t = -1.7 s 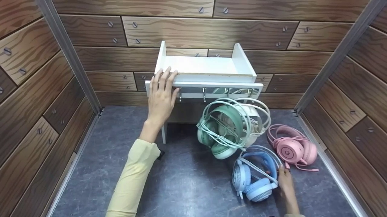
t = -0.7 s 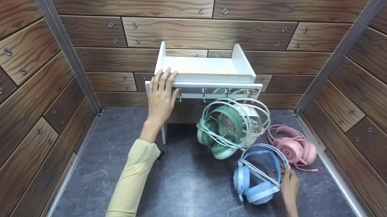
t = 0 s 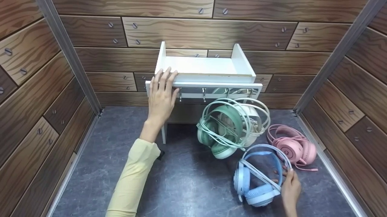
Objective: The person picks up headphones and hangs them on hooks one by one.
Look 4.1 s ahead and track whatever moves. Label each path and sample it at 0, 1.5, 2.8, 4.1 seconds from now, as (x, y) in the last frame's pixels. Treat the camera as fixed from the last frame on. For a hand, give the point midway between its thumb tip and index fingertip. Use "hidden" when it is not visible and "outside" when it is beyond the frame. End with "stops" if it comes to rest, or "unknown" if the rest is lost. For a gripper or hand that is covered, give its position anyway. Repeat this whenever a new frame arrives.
blue headphones: (261, 177) (263, 177) (267, 177) (272, 177)
right hand: (291, 171) (294, 164) (294, 163) (302, 164)

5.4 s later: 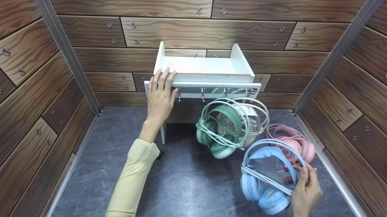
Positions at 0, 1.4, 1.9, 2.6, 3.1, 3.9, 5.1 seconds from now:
blue headphones: (271, 178) (267, 178) (264, 177) (262, 176) (259, 176) (255, 176) (249, 174)
right hand: (304, 165) (300, 163) (297, 163) (295, 162) (292, 161) (287, 160) (281, 156)

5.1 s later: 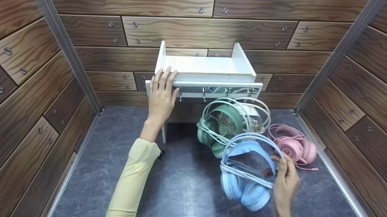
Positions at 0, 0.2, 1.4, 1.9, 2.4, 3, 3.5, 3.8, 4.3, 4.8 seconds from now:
blue headphones: (250, 174) (249, 173) (243, 173) (240, 174) (236, 173) (232, 172) (230, 171) (228, 170) (227, 169) (225, 166)
right hand: (283, 156) (282, 157) (275, 156) (272, 157) (267, 156) (263, 154) (260, 152) (259, 152) (258, 150) (255, 148)

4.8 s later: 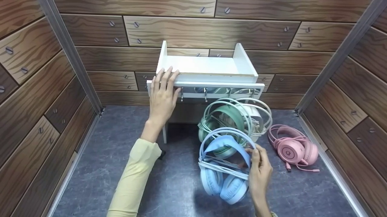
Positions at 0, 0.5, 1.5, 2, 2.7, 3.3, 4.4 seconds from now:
blue headphones: (226, 167) (224, 164) (221, 158) (220, 155) (217, 149) (214, 144) (211, 135)
right hand: (257, 149) (254, 146) (251, 142) (250, 138) (249, 133) (245, 128) (240, 121)

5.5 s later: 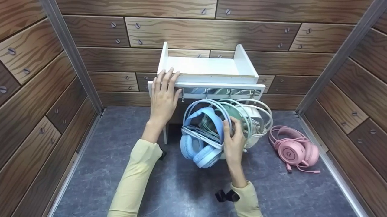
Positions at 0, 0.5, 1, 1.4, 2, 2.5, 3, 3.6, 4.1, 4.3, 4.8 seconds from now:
right hand: (230, 122) (225, 127) (222, 129) (226, 128) (244, 132) (274, 135) (291, 140) (297, 146) (297, 148) (298, 149) (300, 150)

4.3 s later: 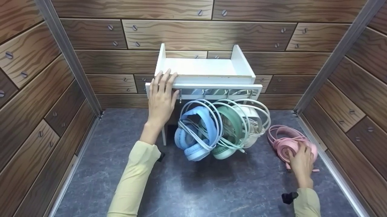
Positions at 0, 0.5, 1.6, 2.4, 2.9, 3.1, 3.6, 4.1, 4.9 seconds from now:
pink headphones: (293, 148) (293, 147) (292, 147) (290, 149) (288, 149) (287, 150) (287, 151) (285, 152) (283, 153)
right hand: (297, 148) (299, 149) (298, 149) (294, 151) (293, 152) (291, 153) (291, 154) (289, 154) (287, 156)

